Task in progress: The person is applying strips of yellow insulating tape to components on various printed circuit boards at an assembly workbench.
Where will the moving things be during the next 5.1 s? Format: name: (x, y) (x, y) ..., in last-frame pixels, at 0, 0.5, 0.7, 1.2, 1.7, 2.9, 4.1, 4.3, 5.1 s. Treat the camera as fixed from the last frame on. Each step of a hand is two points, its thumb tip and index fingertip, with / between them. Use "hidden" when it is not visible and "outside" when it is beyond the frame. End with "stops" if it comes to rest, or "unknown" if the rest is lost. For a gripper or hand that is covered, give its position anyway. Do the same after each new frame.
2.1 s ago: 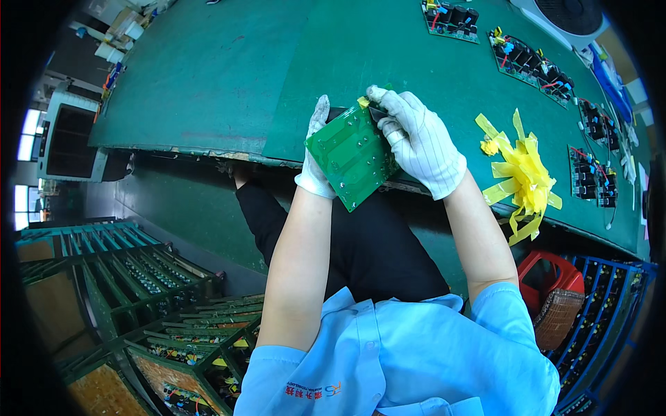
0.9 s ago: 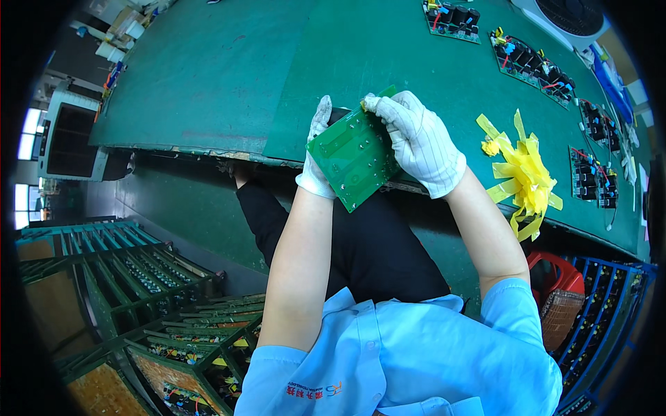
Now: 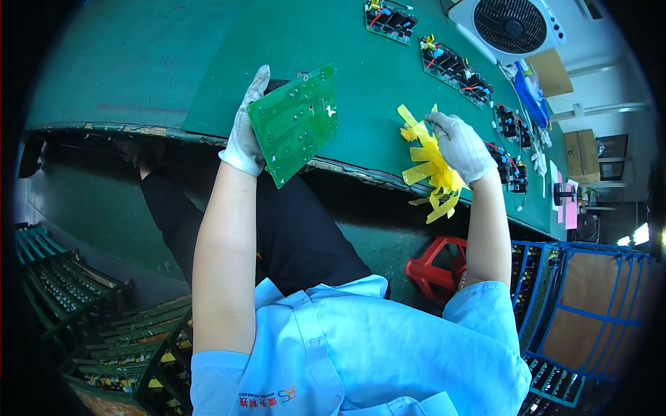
small green circuit board: (295, 123) (300, 122) (306, 120) (307, 122) (300, 122) (284, 123) (287, 119) (281, 75) (276, 83)
small dark metal blade: hidden hidden hidden hidden hidden hidden (378, 87) (394, 89) hidden
small scrap of yellow tape: (434, 109) (408, 131) hidden hidden hidden hidden hidden hidden hidden
left hand: (258, 70)/(302, 76) (267, 69)/(306, 76) (271, 70)/(305, 76) (271, 68)/(313, 76) (266, 70)/(311, 79) (239, 77)/(293, 80) (244, 73)/(298, 73) (234, 43)/(273, 43) (333, 67)/(305, 78)
right hand: (437, 127)/(431, 120) (420, 140)/(413, 134) (425, 120)/(421, 111) (416, 125)/(411, 116) (352, 70)/(363, 62) (373, 76)/(380, 69) (367, 98)/(370, 93) (383, 95)/(377, 98) (388, 87)/(388, 82)

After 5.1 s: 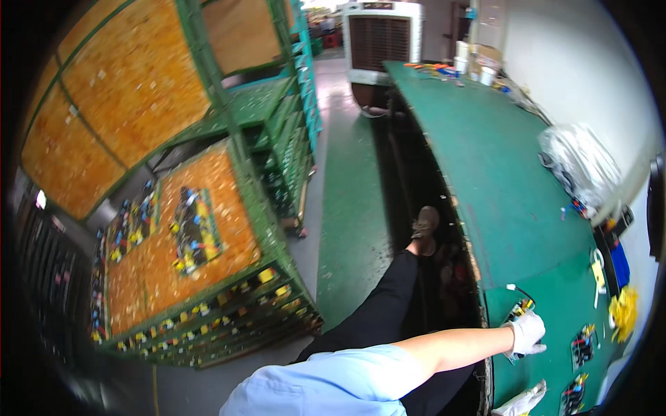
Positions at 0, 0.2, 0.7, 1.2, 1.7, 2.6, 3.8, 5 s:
small dark metal blade: hidden hidden hidden (548, 382) (551, 379) hidden (561, 350) (560, 353)
left hand: (542, 347)/(528, 338) (543, 345)/(528, 336) (539, 351)/(532, 337) (539, 351)/(533, 338) (540, 352)/(537, 334) (539, 354)/(537, 337) (526, 349)/(524, 340) (533, 356)/(532, 341)
right hand: (541, 383)/(543, 381) (542, 378)/(546, 376) (545, 377)/(547, 374) (546, 375)/(548, 373) (545, 377)/(548, 372) (546, 377)/(548, 372) (554, 346)/(553, 341) (552, 349)/(551, 346)

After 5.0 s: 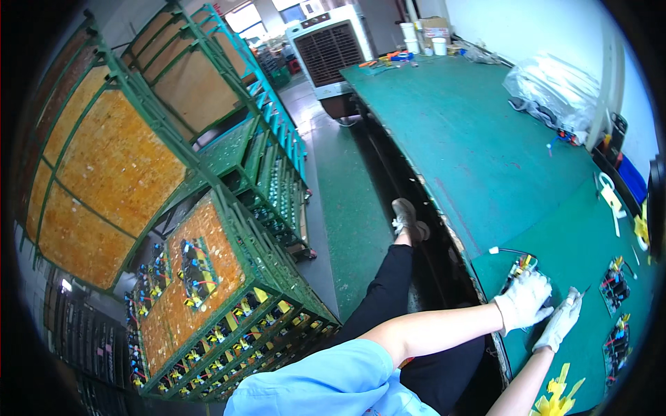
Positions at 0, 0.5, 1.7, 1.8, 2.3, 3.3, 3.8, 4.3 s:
small green circuit board: (524, 285) (520, 290) (580, 233) stops
small dark metal blade: (584, 292) (572, 286) hidden hidden (534, 258) hidden hidden hidden
left hand: (547, 308)/(542, 292) (514, 288)/(521, 276) (453, 204)/(455, 191) (365, 258)/(365, 254) (311, 325)/(312, 318) (200, 258)/(196, 255) (198, 260)/(196, 258) (205, 258)/(193, 251)
right hand: (573, 291)/(572, 287) (565, 285)/(566, 284) (553, 276)/(551, 272) (546, 277)/(550, 270) (530, 269)/(538, 262) (535, 271)/(541, 265) unknown

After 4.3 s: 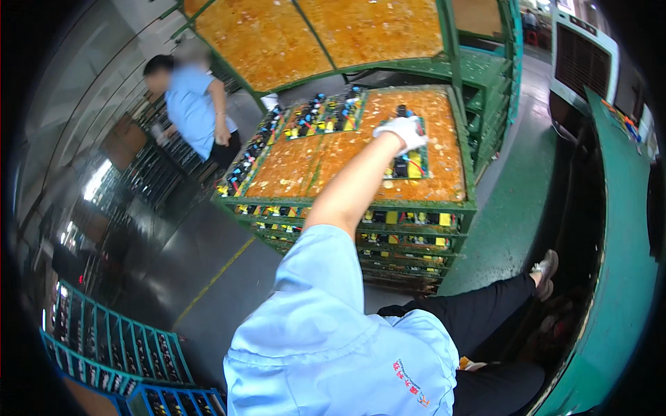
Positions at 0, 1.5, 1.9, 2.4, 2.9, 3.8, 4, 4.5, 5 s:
long circuit board with yellow tape: (404, 146) (544, 189) (581, 371) (579, 380) stops
small dark metal blade: hidden (575, 410) hidden outside outside outside outside (551, 414) hidden
long strip of yellow tape: hidden hidden (571, 380) (557, 403) (547, 408) (547, 410) (550, 408) (555, 404) (555, 404)
left hand: (427, 141)/(414, 124) (548, 180)/(548, 179) (594, 364)/(594, 356) (580, 400)/(585, 392) (578, 399)/(582, 390) (579, 400)/(583, 389) (578, 400)/(583, 389) (576, 395)/(579, 391) (576, 393)/(583, 399)

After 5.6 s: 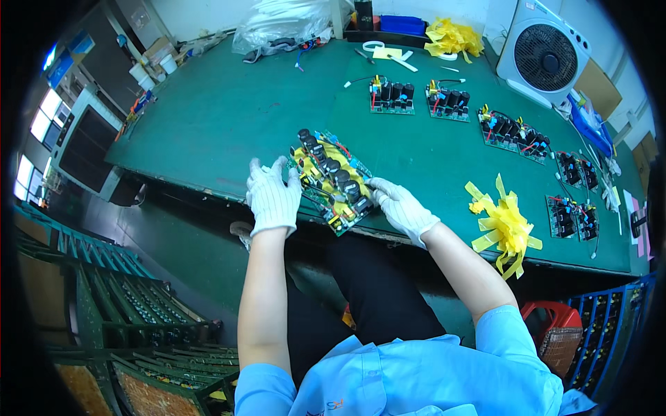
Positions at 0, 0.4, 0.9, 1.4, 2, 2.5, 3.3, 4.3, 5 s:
long circuit board with yellow tape: (333, 180) (326, 183) (324, 179) (324, 176) (325, 176) (326, 180) (323, 189) (326, 189) (309, 188)
small dark metal blade: hidden hidden (364, 197) (352, 186) (345, 175) (336, 171) hidden hidden hidden
long strip of yellow tape: (347, 172) (351, 199) (339, 167) (338, 162) (338, 164) (338, 171) (323, 142) (352, 77) (539, 206)
left hand: (291, 172)/(285, 160) (328, 183)/(343, 168) (356, 211)/(345, 186) (345, 197)/(347, 189) (347, 205)/(352, 199) (343, 199)/(345, 192) (301, 131)/(302, 127) (293, 10)/(302, 8) (523, 230)/(520, 225)
right hand: (374, 192)/(365, 182) (385, 161)/(386, 145) (362, 204)/(365, 194) (356, 192)/(356, 182) (338, 182)/(347, 173) (341, 184)/(331, 173) (338, 179)/(330, 159) (337, 177)/(337, 161) (320, 177)/(319, 170)

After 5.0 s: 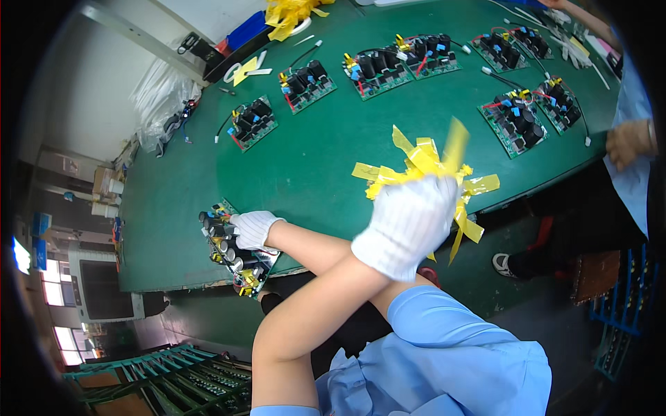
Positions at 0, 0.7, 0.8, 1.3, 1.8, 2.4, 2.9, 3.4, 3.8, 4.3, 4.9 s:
long circuit board with yellow tape: (237, 250) (237, 249) (236, 248) (239, 237) (254, 261) (251, 242) (250, 241) (202, 244) (239, 249) stops
small dark metal blade: hidden hidden hidden hidden hidden (254, 169) (259, 159) (272, 144) (265, 152) (285, 242) (287, 242)
long strip of yellow tape: (455, 148) (438, 214) (428, 219) (425, 226) stops
left hand: (445, 194)/(438, 189) (403, 243)/(421, 216) (387, 240)/(404, 215) (341, 216)/(352, 187) (248, 189)/(252, 183) (233, 218)/(226, 228) (221, 219)/(217, 225) (199, 243)/(189, 230) (240, 233)/(239, 226) (243, 203)/(245, 208) (243, 204)/(248, 208)
right hand: (238, 237)/(239, 228) (240, 236)/(240, 229) (239, 236)/(241, 229) (250, 231)/(250, 224) (238, 239)/(235, 235) (248, 182)/(253, 170) (250, 173)/(256, 163) (260, 154)/(268, 153) (264, 162)/(275, 151) (293, 245)/(292, 237) (296, 243)/(292, 236)

